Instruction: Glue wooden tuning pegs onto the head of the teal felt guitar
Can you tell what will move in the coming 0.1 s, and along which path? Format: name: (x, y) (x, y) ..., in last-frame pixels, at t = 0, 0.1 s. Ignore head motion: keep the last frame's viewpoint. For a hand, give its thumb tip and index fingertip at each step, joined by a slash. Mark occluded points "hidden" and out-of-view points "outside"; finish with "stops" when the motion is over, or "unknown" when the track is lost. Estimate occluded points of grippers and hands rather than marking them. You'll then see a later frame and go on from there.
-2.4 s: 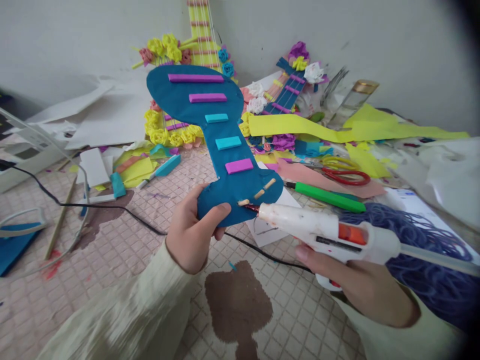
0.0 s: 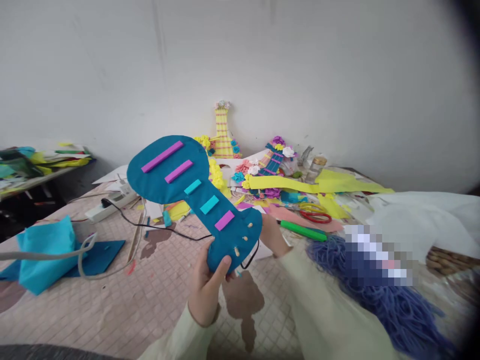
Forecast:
right hand: (247, 217)/(245, 222) (253, 228)/(249, 236)

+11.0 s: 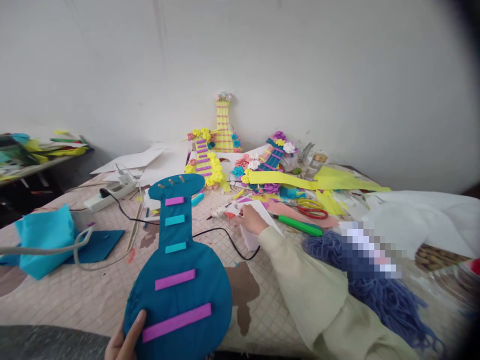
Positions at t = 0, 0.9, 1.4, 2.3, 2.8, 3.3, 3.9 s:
teal felt guitar: (175, 263) (241, 223) (249, 238) (249, 238) (252, 242) (252, 256) (251, 257)
white hot glue gun: (234, 213) (349, 283) (306, 278) (297, 291) (323, 282) (349, 273) (293, 210)
left hand: (135, 319)/(144, 313) (218, 234)/(217, 224) (216, 269)/(217, 261) (231, 217)/(232, 216) (242, 194)/(243, 193) (243, 212)/(238, 198) (241, 218)/(234, 200)
right hand: (234, 215)/(237, 211) (341, 316)/(329, 288) (296, 317)/(287, 298) (290, 339)/(266, 304) unknown

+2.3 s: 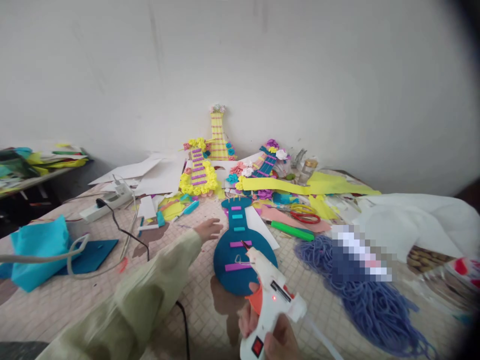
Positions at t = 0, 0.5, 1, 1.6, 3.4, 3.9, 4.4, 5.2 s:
teal felt guitar: (241, 245) (245, 249) (241, 262) (238, 262) (230, 238) (231, 240) (230, 241) (232, 257)
white hot glue gun: (273, 293) (300, 287) (326, 280) (278, 220) hidden hidden hidden (265, 212)
left hand: (223, 224)/(224, 223) (235, 201)/(236, 200) (234, 218)/(229, 205) (230, 225)/(226, 207) stops

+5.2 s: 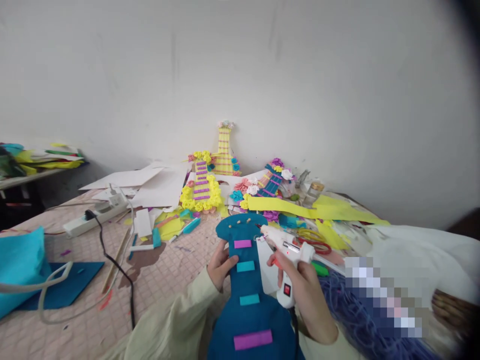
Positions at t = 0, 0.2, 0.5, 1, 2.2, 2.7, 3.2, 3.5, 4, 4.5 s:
teal felt guitar: (250, 307) (250, 308) (250, 309) (250, 310) (248, 301) (256, 316) stops
white hot glue gun: (289, 248) (287, 248) (285, 245) (285, 245) (329, 298) (322, 329) (234, 287) (193, 252) (192, 246) (194, 246)
left hand: (239, 255)/(232, 230) (239, 255)/(233, 230) (239, 255)/(233, 231) (240, 256)/(234, 230) (239, 236)/(238, 233) (242, 264)/(243, 260) (216, 341)/(221, 322) (183, 271)/(185, 261) (175, 262)/(177, 252) outside/(226, 352)
right hand: (278, 252)/(272, 268) (275, 250)/(271, 265) (274, 248)/(268, 263) (275, 249)/(268, 257) (315, 299)/(303, 302) (311, 337)/(293, 326) outside/(216, 314) outside/(251, 358) (331, 294)/(334, 300) (308, 238)/(307, 233)

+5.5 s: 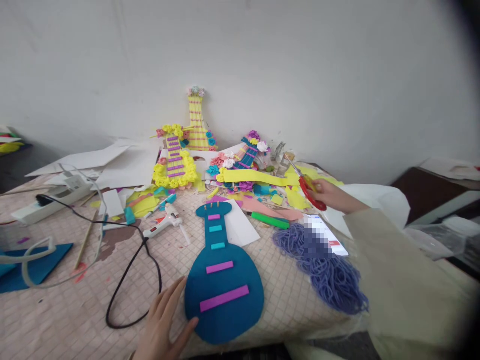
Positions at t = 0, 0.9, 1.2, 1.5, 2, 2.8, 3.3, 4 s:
red and yellow scissors: (308, 188) (289, 291) (303, 231) (271, 197) (243, 183) (234, 186) stops
left hand: (191, 314)/(188, 279) (260, 295)/(264, 263) (238, 245)/(234, 228) (235, 245)/(233, 224) (238, 257)/(234, 236) (235, 237)/(230, 223) stops
right hand: (304, 191)/(305, 189) (290, 295)/(285, 274) (318, 213)/(299, 222) (277, 176)/(267, 189) (244, 167)/(240, 182) (236, 173)/(234, 185) stops

